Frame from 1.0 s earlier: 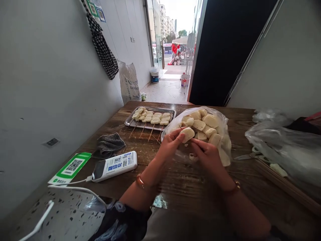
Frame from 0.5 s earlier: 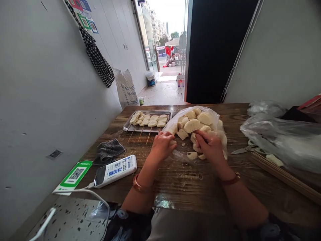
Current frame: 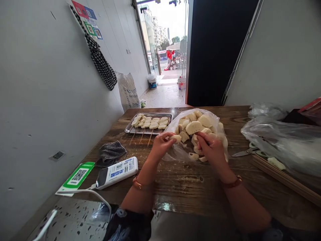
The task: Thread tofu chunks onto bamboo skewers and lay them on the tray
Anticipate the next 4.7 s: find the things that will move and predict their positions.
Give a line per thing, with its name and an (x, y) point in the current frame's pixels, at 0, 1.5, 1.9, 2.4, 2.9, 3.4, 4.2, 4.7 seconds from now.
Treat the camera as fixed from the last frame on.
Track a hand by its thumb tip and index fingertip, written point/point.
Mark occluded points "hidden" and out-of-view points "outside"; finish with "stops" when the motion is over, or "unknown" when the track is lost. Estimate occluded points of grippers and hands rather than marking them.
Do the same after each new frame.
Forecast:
bamboo skewer: (196, 133) (213, 125) (212, 125) (214, 124) (202, 128) (193, 140) (191, 153) (190, 154)
oval tofu slice: (194, 127) (214, 119) (212, 118) (214, 117) (201, 122) (190, 135) (187, 147) (187, 148)
oblong tofu slice: hidden hidden hidden (192, 116) (177, 131) (174, 135) stops
left hand: (177, 140)/(176, 138) (183, 145)/(184, 138) (184, 126)/(186, 122) (192, 129)/(196, 124) (181, 132)/(180, 128) (176, 135)/(175, 131) stops
right hand: (198, 137)/(194, 134) (214, 130)/(210, 126) (215, 129)/(209, 126) (217, 127)/(211, 123) (205, 132)/(199, 129) (195, 144)/(191, 142) (193, 156)/(189, 153) (192, 156)/(189, 153)

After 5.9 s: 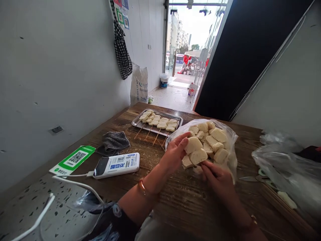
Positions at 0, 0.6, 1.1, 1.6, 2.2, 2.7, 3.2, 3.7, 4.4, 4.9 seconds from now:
bamboo skewer: (201, 162) (203, 165) (204, 166) (200, 161) (248, 153) (243, 151) (241, 151) (239, 151) (237, 152) (222, 156)
oval tofu slice: (199, 157) (202, 160) (203, 161) (198, 156) (250, 148) (244, 147) (243, 147) (240, 146) (238, 147) (222, 151)
oblong tofu slice: (193, 145) (196, 150) (197, 151) (193, 146) (252, 136) (246, 135) (245, 135) (242, 135) (239, 135) (218, 140)
small tofu chunk: hidden hidden hidden hidden hidden hidden hidden hidden (203, 150) (194, 142)
left hand: (190, 140)/(192, 134) (198, 148)/(201, 143) (201, 151)/(204, 147) (198, 145)/(201, 143) (197, 144)/(195, 140) (206, 164)/(209, 158) (201, 160)/(202, 156) (215, 175)/(215, 169) (206, 154)/(201, 144) (197, 145)/(190, 137)
right hand: (202, 166)/(197, 164) (203, 167)/(202, 172) (203, 166)/(205, 176) (202, 163)/(197, 165) (245, 156)/(239, 157) (244, 155)/(237, 156) (243, 155)/(236, 155) (241, 155)/(234, 156) (238, 155)/(232, 155) (223, 159)/(218, 161)

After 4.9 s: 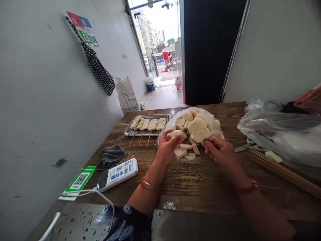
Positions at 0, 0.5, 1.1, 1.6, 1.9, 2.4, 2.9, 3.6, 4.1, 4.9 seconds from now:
bamboo skewer: (204, 139) (190, 152) (190, 150) (189, 151) (190, 150) (189, 151) (189, 151) (189, 151) (188, 150) (148, 133)
oval tofu slice: (202, 135) (187, 148) (187, 147) (187, 147) (187, 147) (186, 148) (187, 148) (187, 148) (184, 147) (146, 131)
oblong tofu slice: (197, 126) (180, 142) (181, 141) (180, 141) (181, 141) (181, 141) (182, 143) (182, 142) (180, 141) (141, 128)
small tofu chunk: (178, 135) (171, 132) (172, 132) (173, 133) (175, 134) (173, 135) (175, 137) (175, 137) (174, 136) (137, 125)
left hand: (179, 136)/(174, 131) (168, 132)/(168, 129) (171, 133)/(170, 130) (172, 133)/(171, 130) (174, 135)/(174, 132) (171, 134)/(173, 133) (176, 136)/(177, 131) (176, 136)/(178, 133) (174, 136)/(176, 132) (175, 138)/(179, 137)
right hand: (204, 141)/(202, 144) (191, 154)/(191, 157) (191, 152)/(191, 155) (191, 153)/(191, 155) (191, 152)/(191, 155) (190, 152)/(192, 157) (190, 153)/(192, 158) (191, 152)/(190, 155) (191, 153)/(188, 151) (152, 135)/(155, 136)

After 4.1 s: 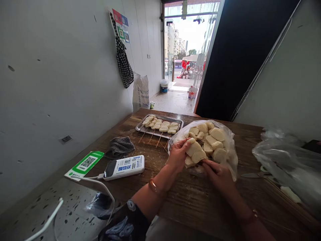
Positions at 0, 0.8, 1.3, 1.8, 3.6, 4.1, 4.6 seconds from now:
bamboo skewer: (201, 160) (167, 133) (153, 133) (148, 132) hidden hidden hidden
oval tofu slice: (199, 156) (164, 131) (155, 127) (148, 124) hidden hidden hidden
oblong tofu slice: (194, 149) (160, 126) (156, 125) (149, 121) hidden hidden hidden
small tofu chunk: (191, 143) (156, 123) (154, 122) (149, 119) hidden hidden hidden
bamboo skewer: hidden hidden hidden hidden (230, 141) (244, 139) (243, 139)
right hand: (204, 164)/(199, 161) (168, 136)/(170, 137) (152, 126)/(155, 126) (158, 126)/(157, 126) (232, 146)/(230, 147) (242, 147)/(239, 147) (242, 146)/(240, 146)

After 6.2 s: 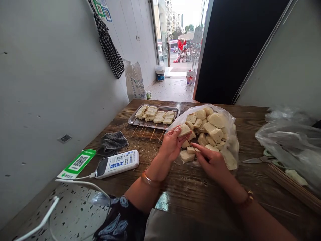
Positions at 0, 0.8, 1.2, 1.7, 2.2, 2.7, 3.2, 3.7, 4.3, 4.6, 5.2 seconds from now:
bamboo skewer: (192, 146) (193, 142) (195, 143) (198, 147) (199, 149) (209, 138) (234, 128) (221, 131) (194, 149) stops
half-round tofu slice: (183, 131) (189, 133) (187, 135) (189, 138) (194, 140) (207, 131) (236, 121) (220, 125) (190, 144) stops
long tofu slice: hidden hidden hidden hidden hidden hidden (215, 133) (192, 123) (177, 127) (180, 127) (181, 128)
left hand: (183, 127)/(183, 126) (191, 132)/(188, 130) (184, 128)/(185, 124) (191, 134)/(195, 130) (196, 137)/(199, 134) (193, 132)/(193, 125) (214, 134)/(211, 128) (194, 125)/(189, 124) (178, 125)/(174, 124) (180, 126)/(175, 125) (181, 127)/(176, 125)
right hand: (197, 153)/(190, 145) (197, 150)/(191, 141) (198, 152)/(192, 143) (200, 152)/(196, 145) (201, 151)/(198, 150) (210, 142)/(207, 140) (235, 132)/(229, 130) (223, 136)/(218, 134) (197, 152)/(194, 150) stops

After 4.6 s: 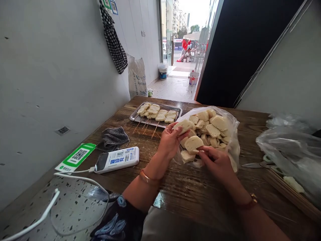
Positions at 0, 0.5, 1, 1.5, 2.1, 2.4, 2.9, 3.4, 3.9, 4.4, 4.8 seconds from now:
bamboo skewer: (196, 149) (197, 149) (198, 148) (199, 148) (200, 151) (201, 152) (201, 153) (196, 146) (217, 138) (242, 131) (238, 132)
half-round tofu slice: (194, 143) (194, 143) (195, 142) (196, 142) (197, 145) (199, 146) (200, 147) (193, 141) (215, 132) (243, 125) (239, 126)
long tofu slice: (184, 127) (185, 127) (188, 128) (190, 130) (190, 135) (192, 135) (194, 137) (187, 131) (212, 121) (244, 112) (240, 113)
left hand: (184, 126)/(178, 124) (185, 127)/(179, 124) (191, 131)/(184, 126) (189, 131)/(186, 127) (191, 133)/(191, 128) (192, 134)/(193, 129) (195, 136)/(196, 131) (191, 129)/(191, 126) (200, 136)/(197, 131) (215, 194)/(215, 188) (212, 164)/(211, 166)
right hand: (200, 152)/(196, 150) (200, 152)/(196, 150) (200, 151)/(197, 151) (200, 150)/(198, 151) (202, 153)/(200, 155) (202, 153)/(200, 156) (201, 152)/(202, 158) (201, 151)/(197, 147) (219, 143)/(214, 139) (243, 136)/(238, 132) (239, 137)/(235, 132)

